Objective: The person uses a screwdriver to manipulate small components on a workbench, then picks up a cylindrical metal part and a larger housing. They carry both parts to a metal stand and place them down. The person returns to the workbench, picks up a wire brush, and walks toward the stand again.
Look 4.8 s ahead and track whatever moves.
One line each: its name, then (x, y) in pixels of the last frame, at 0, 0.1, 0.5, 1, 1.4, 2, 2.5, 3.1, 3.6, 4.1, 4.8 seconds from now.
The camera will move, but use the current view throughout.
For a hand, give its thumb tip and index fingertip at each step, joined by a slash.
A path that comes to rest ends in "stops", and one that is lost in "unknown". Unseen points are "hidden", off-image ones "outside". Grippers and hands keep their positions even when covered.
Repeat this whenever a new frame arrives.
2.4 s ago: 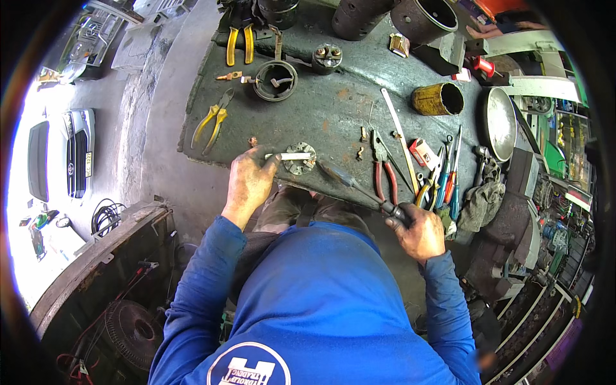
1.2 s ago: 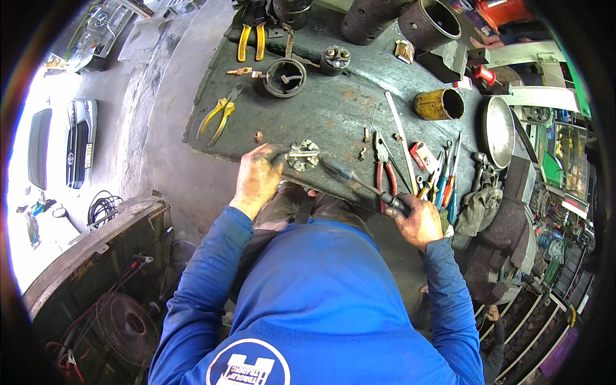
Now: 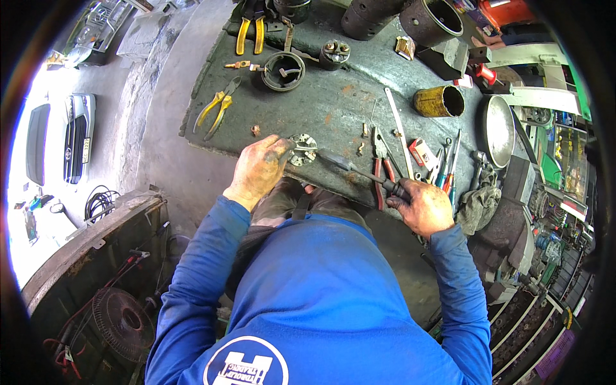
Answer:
short flat metal strip: (298, 148) (298, 147) (297, 147) (298, 147) (297, 145) (254, 131) (296, 122) (282, 128) (281, 127) (278, 126) (281, 121)
left hand: (285, 155)/(289, 147) (285, 154)/(288, 146) (285, 153)/(288, 146) (284, 154)/(287, 144) (283, 151)/(287, 142) (251, 148)/(256, 140) (289, 168)/(293, 135) (307, 171)/(282, 141) (310, 169)/(282, 141) (307, 165)/(280, 144) (306, 166)/(281, 137)
right hand: (391, 203)/(402, 188) (394, 202)/(404, 191) (393, 201)/(405, 188) (401, 200)/(408, 192) (400, 201)/(406, 187) (403, 200)/(410, 187) (406, 197)/(411, 183) (395, 211)/(400, 195) (394, 206)/(401, 190) (392, 209)/(399, 193) (388, 208)/(395, 191)

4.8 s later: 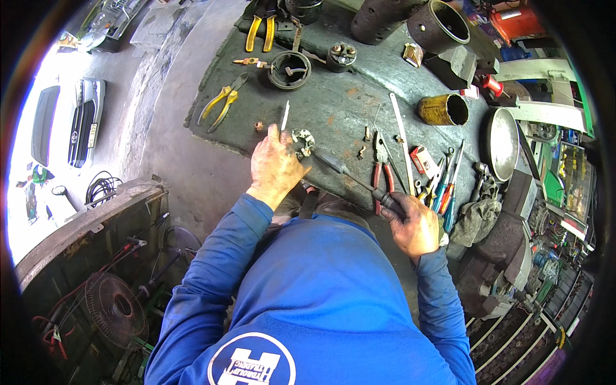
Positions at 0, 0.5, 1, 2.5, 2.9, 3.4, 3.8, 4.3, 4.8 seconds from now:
large soldering iron with dark handle: (361, 183) (361, 186) (366, 184) (362, 189) (364, 189) (375, 189) (386, 190) (395, 195) (404, 195)
short flat metal strip: (285, 119) (281, 122) (287, 119) (300, 113) (304, 114) (291, 111) stops
round metal brush holder plate: (299, 144) (298, 146) (304, 146) (303, 149) (303, 150) (311, 152) (318, 157) (323, 165) (330, 172)
left hand: (307, 166)/(284, 135) (303, 169)/(284, 140) (312, 165)/(289, 136) (285, 150)/(312, 133) (289, 152)/(308, 137) (297, 166)/(316, 135) (305, 172)/(323, 138) (312, 182)/(330, 148) (319, 190)/(337, 154)
right hand: (385, 213)/(393, 196) (384, 216)/(392, 200) (393, 217)/(401, 201) (384, 218)/(393, 202) (384, 219)/(393, 203) (399, 222)/(407, 207) (418, 226)/(425, 208) (430, 232)/(436, 209) (447, 232)/(450, 207)

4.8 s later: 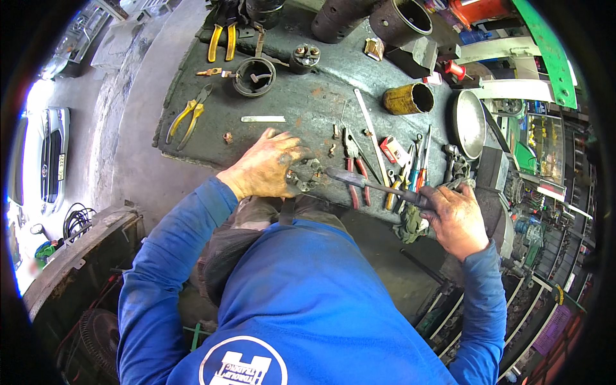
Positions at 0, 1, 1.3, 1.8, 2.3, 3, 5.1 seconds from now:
large soldering iron with dark handle: (380, 187) (394, 180) (396, 179) (403, 177) (409, 177) (409, 180) (442, 185)
round metal brush holder plate: (304, 174) (308, 165) (311, 157) (316, 157) (319, 157) (316, 163) (326, 165)
left hand: (295, 193)/(309, 155) (297, 185)/(312, 143) (298, 178)/(313, 135) (297, 176)/(322, 133) (300, 178)/(326, 133) (300, 180)/(325, 137) (310, 188)/(332, 141)
right hand: (427, 216)/(426, 191) (441, 212)/(446, 191) (436, 214)/(442, 194) (446, 211)/(451, 194) (452, 211)/(459, 192) (455, 214)/(461, 193) (483, 223)/(491, 205)

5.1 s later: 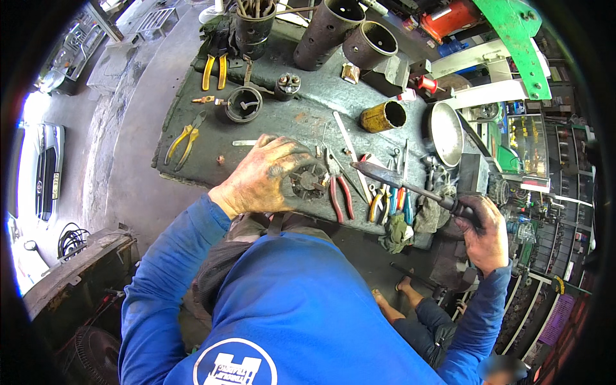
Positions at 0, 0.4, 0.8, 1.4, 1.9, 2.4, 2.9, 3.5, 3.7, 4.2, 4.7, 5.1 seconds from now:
large soldering iron with dark handle: (416, 190) (351, 202) (337, 210) (375, 213) (372, 209) (375, 200) (375, 201) (373, 198) (372, 197) (373, 194) stops
short flat metal strip: (250, 142) (250, 142) (250, 142) (250, 142) (250, 142) (250, 144) (307, 174) (309, 173) (308, 173) (308, 172) (269, 149) (275, 153)
round metal brush holder plate: (308, 179) (272, 185) (270, 186) (319, 172) (314, 172) stops
left hand: (296, 202)/(312, 158) (264, 198)/(274, 170) (262, 199)/(271, 169) (306, 192)/(320, 158) (227, 168)/(223, 150) (236, 155)/(232, 146) (293, 176)/(289, 171) (300, 175)/(295, 170) (301, 177)/(290, 167) (301, 176)/(292, 168) (260, 158)/(256, 149) (265, 163)/(261, 152)
right hand: (459, 220)/(465, 201) (382, 229)/(385, 216) (366, 236)/(370, 224) (394, 246)/(399, 236) (396, 239)/(403, 228) (403, 229)/(410, 216) (402, 226)/(408, 213) (399, 221)/(403, 208) (398, 220)/(402, 207) (400, 216)/(403, 203) (403, 213)/(406, 198) (404, 212)/(407, 197)

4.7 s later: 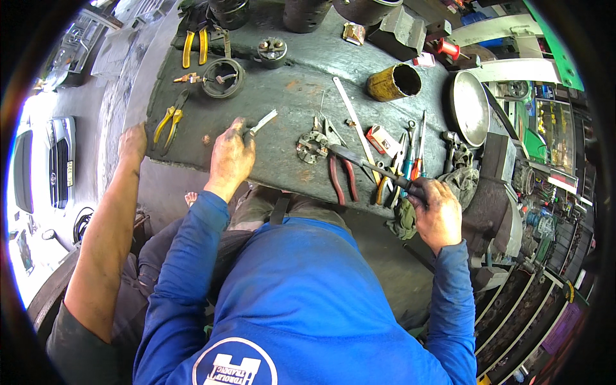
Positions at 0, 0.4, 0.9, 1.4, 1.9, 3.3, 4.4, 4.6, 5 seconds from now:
large soldering iron with dark handle: (381, 171) (381, 170) (382, 170) (381, 169) (381, 169) (383, 169) (463, 96) (450, 32) (366, 2)
short flat metal strip: (262, 122) (269, 126) (273, 129) (281, 132) (279, 130) (258, 125) stops
left hand: (249, 134)/(245, 124) (257, 139)/(252, 127) (262, 142)/(257, 132) (267, 143)/(264, 132) (266, 143)/(262, 131) (238, 143)/(230, 120) (228, 174)/(214, 156) (227, 184)/(213, 168) (255, 193)/(233, 171)
right hand: (414, 199)/(419, 182) (416, 199)/(420, 181) (417, 197)/(421, 179) (417, 195)/(421, 178) (417, 194)/(420, 176) (416, 196)/(421, 177) (432, 139)/(423, 130) (418, 72)/(407, 73) (371, 44)/(372, 33)

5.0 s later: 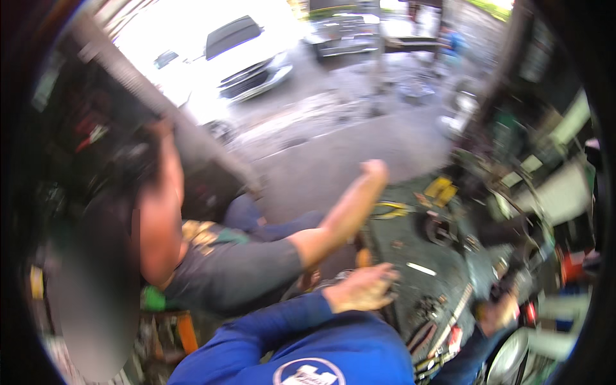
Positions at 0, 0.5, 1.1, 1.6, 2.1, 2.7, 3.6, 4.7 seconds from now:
green rag: outside outside outside outside outside (417, 384) (422, 358) (433, 376)
left hand: (387, 297)/(391, 275) (389, 286)/(390, 264) (397, 293)/(421, 272) (403, 305)/(434, 299) (403, 308)/(437, 298) (408, 300)/(439, 292) (435, 353)/(433, 363) (411, 313)/(427, 298)
right hand: (501, 283)/(506, 276) (455, 304)/(459, 300) (415, 350)/(422, 348) (394, 376)/(398, 376) (393, 378)/(396, 379) outside (420, 370)/(432, 367) (433, 382)/outside

